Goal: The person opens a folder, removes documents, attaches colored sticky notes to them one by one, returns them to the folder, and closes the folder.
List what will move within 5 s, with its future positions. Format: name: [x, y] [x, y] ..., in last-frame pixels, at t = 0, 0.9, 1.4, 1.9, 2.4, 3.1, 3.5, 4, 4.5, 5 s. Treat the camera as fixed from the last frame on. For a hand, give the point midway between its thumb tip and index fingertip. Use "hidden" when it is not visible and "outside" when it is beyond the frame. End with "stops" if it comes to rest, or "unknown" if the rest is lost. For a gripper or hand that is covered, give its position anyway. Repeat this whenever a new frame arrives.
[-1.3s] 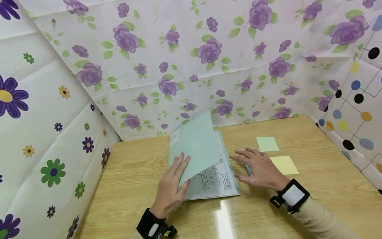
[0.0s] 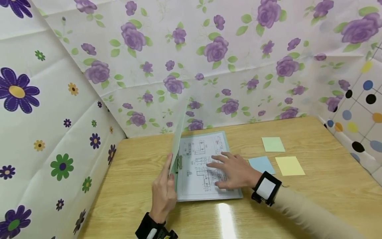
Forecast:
left hand: [169, 162] [169, 162] [157, 154] [162, 150] [154, 154] [119, 161] [128, 154] [134, 153] [153, 165] [168, 176]
right hand: [209, 173] [208, 183] [208, 183] [209, 180] [209, 177] stops

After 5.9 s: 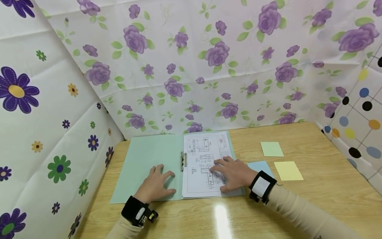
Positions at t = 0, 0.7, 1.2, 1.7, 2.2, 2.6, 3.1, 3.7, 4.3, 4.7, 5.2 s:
left hand: [174, 181] [176, 183] [180, 179] [182, 181] stops
right hand: [213, 178] [214, 177] [214, 177] [215, 177] [209, 172] [188, 169] [179, 168] [180, 168] [181, 169] stops

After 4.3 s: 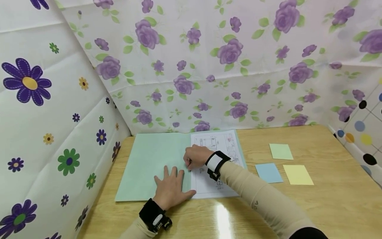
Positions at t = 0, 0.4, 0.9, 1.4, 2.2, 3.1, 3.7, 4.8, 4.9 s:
right hand: [188, 168] [188, 169] [188, 170] [188, 169] [189, 169] [185, 158] [186, 146] stops

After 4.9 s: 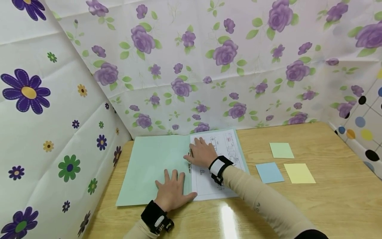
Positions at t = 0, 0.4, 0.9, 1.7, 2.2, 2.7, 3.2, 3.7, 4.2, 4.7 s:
stack of technical drawings: [217, 163] [217, 163] [217, 163] [217, 163] [218, 164] [218, 163] [218, 163] [224, 158] [242, 153] [237, 153]
right hand: [186, 150] [203, 149] [234, 145] [233, 139] [226, 146] [221, 150] [224, 154] [231, 148] [250, 142] [244, 142]

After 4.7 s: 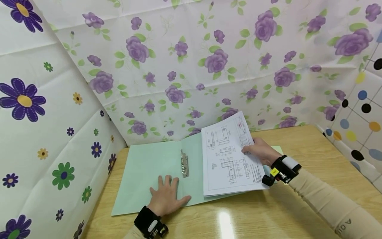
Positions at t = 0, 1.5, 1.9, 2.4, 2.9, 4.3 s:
light green folder: [180, 171] [164, 171] stops
stack of technical drawings: [231, 156] [228, 169] [226, 189] [225, 199] stops
left hand: [183, 186] [167, 185] stops
right hand: [238, 145] [234, 157] [230, 174] [232, 185] [234, 183] [264, 157]

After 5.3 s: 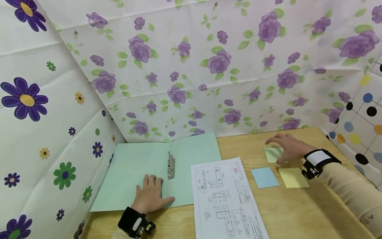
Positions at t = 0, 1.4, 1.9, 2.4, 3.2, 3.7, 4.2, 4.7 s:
green sticky note: [274, 155] [276, 155] [272, 152] [270, 151] [251, 147] [231, 153] [223, 157] [225, 158]
left hand: [167, 187] [167, 185] [172, 177] [173, 178] [188, 165] [209, 158] [217, 161] [215, 160]
right hand: [266, 153] [271, 157] [267, 154] [263, 151] [248, 147] [228, 151] [220, 155] [220, 156]

